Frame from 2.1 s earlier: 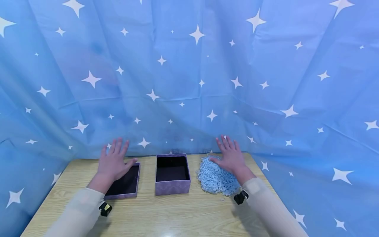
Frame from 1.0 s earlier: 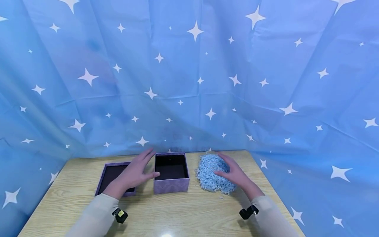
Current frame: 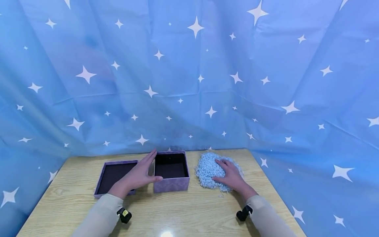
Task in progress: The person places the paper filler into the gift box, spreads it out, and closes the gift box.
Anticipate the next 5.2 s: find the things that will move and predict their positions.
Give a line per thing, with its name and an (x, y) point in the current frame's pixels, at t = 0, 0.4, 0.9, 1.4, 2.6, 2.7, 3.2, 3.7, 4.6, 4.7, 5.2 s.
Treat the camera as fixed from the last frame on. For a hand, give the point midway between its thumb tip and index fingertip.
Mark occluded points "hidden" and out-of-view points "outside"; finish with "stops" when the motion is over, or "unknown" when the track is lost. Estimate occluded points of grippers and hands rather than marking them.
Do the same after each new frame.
light blue shredded paper filler: (216, 171) (213, 170) (210, 165) (203, 161) (171, 164) (171, 164) (170, 165) (169, 166) (168, 166) stops
right hand: (218, 169) (218, 167) (217, 159) (209, 155) (171, 160) (170, 161) (166, 165) (165, 166) (171, 167) (170, 168) (168, 169)

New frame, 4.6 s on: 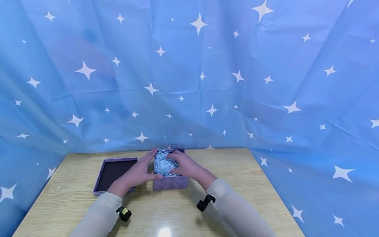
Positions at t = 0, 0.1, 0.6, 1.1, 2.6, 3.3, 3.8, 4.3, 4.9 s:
right hand: (171, 165) (170, 167) (168, 167) (163, 162) (165, 166) (163, 171) (164, 168) (170, 165) (167, 165)

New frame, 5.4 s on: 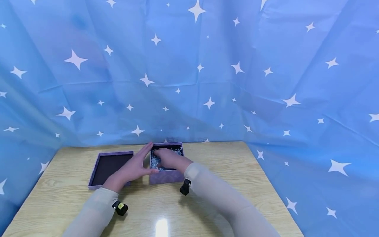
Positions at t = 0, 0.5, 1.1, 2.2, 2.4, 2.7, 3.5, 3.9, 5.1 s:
right hand: (158, 160) (168, 160) (168, 158) (159, 162) (160, 166) (160, 168) (161, 169) (166, 165) (169, 160)

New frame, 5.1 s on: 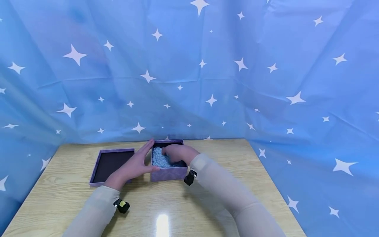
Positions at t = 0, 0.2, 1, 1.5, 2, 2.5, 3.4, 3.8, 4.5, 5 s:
right hand: (170, 158) (170, 157) (166, 162) (163, 166) (164, 164) (170, 161) (159, 157) (169, 155) (172, 156) (169, 158)

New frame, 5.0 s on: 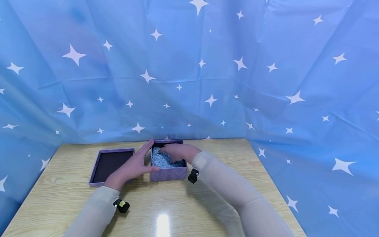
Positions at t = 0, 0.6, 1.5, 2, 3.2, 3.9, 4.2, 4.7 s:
right hand: (168, 158) (164, 158) (166, 161) (170, 158) (172, 158) (170, 155) (162, 151) (130, 163)

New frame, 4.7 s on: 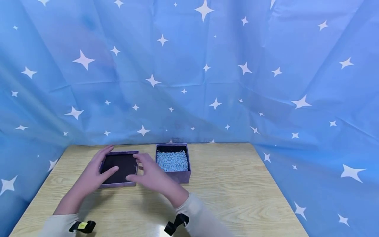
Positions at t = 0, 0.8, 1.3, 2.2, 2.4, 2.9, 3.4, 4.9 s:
purple gift box lid: (118, 169) (118, 169) (118, 169) (118, 158) (121, 157) (137, 154) (157, 156) (175, 163)
left hand: (121, 156) (109, 173) (109, 173) (108, 162) (112, 162) (128, 159) (146, 160) (162, 169)
right hand: (134, 165) (135, 171) (133, 171) (132, 160) (135, 159) (151, 157) (173, 158) (193, 166)

